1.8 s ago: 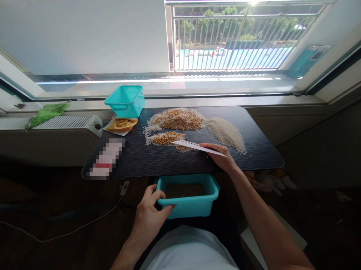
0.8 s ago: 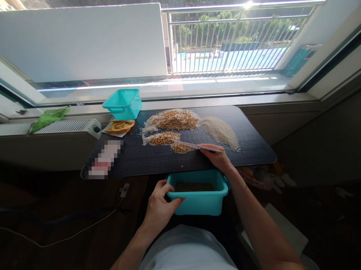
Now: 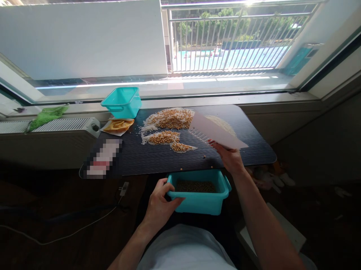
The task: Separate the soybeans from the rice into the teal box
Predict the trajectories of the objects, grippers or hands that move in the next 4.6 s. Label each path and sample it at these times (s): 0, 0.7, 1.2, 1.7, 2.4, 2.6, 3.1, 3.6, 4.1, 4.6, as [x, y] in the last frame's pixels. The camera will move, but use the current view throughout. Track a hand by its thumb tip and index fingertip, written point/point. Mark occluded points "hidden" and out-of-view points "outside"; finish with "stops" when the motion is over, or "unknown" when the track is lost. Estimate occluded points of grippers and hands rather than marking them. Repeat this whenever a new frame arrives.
white slotted plastic scraper: [215, 133] [216, 174] [206, 157] [209, 151] [208, 159] [205, 160] [206, 157] [212, 159] [209, 159] [206, 160]
teal box containing beans: [198, 191] [191, 194] [183, 194] [182, 193] [184, 193] [185, 193] [188, 195] stops
left hand: [180, 193]/[174, 197] [172, 199]/[166, 204] [163, 203]/[158, 206] [162, 202]/[157, 204] [165, 202]/[159, 204] [165, 203]/[160, 205] [167, 203]/[163, 206] stops
right hand: [214, 143]/[212, 142] [219, 176]/[214, 173] [209, 160]/[205, 158] [211, 154]/[208, 151] [208, 160]/[204, 158] [207, 162]/[202, 160] [209, 162]/[205, 159] [214, 164]/[211, 161] [212, 165]/[211, 161] [210, 167]/[208, 162]

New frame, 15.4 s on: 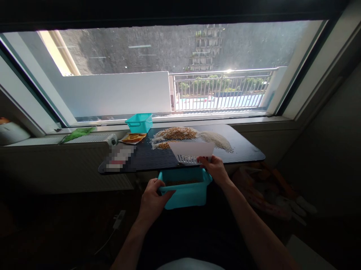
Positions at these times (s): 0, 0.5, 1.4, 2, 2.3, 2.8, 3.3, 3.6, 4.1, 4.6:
white slotted plastic scraper: [192, 151] [194, 149] [202, 147] [199, 147] [198, 148] [198, 146] [195, 145] [194, 146] [198, 151] [196, 144]
right hand: [197, 156]/[199, 159] [199, 155]/[199, 157] [207, 153]/[207, 156] [204, 153]/[204, 156] [204, 154]/[204, 157] [203, 152]/[204, 156] [200, 151]/[201, 154] [199, 151]/[199, 154] [204, 157]/[204, 159] [201, 149]/[202, 153]

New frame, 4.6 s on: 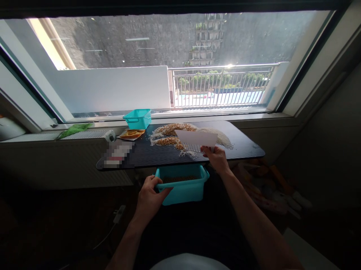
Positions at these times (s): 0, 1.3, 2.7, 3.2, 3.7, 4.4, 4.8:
white slotted plastic scraper: [196, 140] [193, 143] [197, 139] [191, 141] [197, 141] [176, 152] [151, 147]
teal box containing beans: [181, 184] [180, 183] [179, 184] [180, 184] [180, 183] [166, 185] [151, 186]
left hand: [170, 184]/[163, 188] [169, 184]/[162, 187] [169, 185]/[162, 188] [169, 184]/[162, 188] [169, 184]/[162, 188] [154, 187]/[146, 189] [140, 189]/[133, 192]
right hand: [201, 145]/[202, 149] [199, 148]/[199, 151] [201, 147]/[200, 151] [196, 149]/[195, 152] [200, 149]/[199, 154] [183, 159]/[182, 158] [159, 153]/[160, 155]

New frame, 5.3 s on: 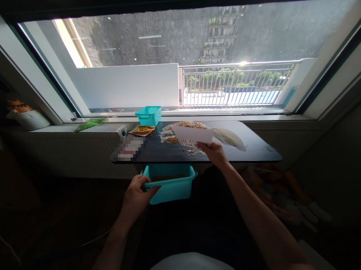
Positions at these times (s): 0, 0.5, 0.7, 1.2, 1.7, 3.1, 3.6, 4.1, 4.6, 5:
white slotted plastic scraper: [192, 137] [195, 146] [211, 140] [209, 140] [207, 139] [206, 141] [204, 142] [199, 144] [197, 146] [209, 147]
teal box containing beans: [170, 183] [179, 184] [181, 184] [185, 185] stops
left hand: [158, 183]/[151, 185] [168, 184]/[160, 185] [170, 184]/[162, 186] [172, 184]/[165, 186] stops
right hand: [197, 143]/[197, 146] [204, 153]/[202, 154] [215, 148]/[214, 152] [213, 148]/[211, 152] [211, 146]/[210, 151] [209, 149]/[209, 152] [208, 150]/[207, 153] [204, 151]/[203, 154] [203, 154]/[201, 156] [212, 156]/[211, 156]

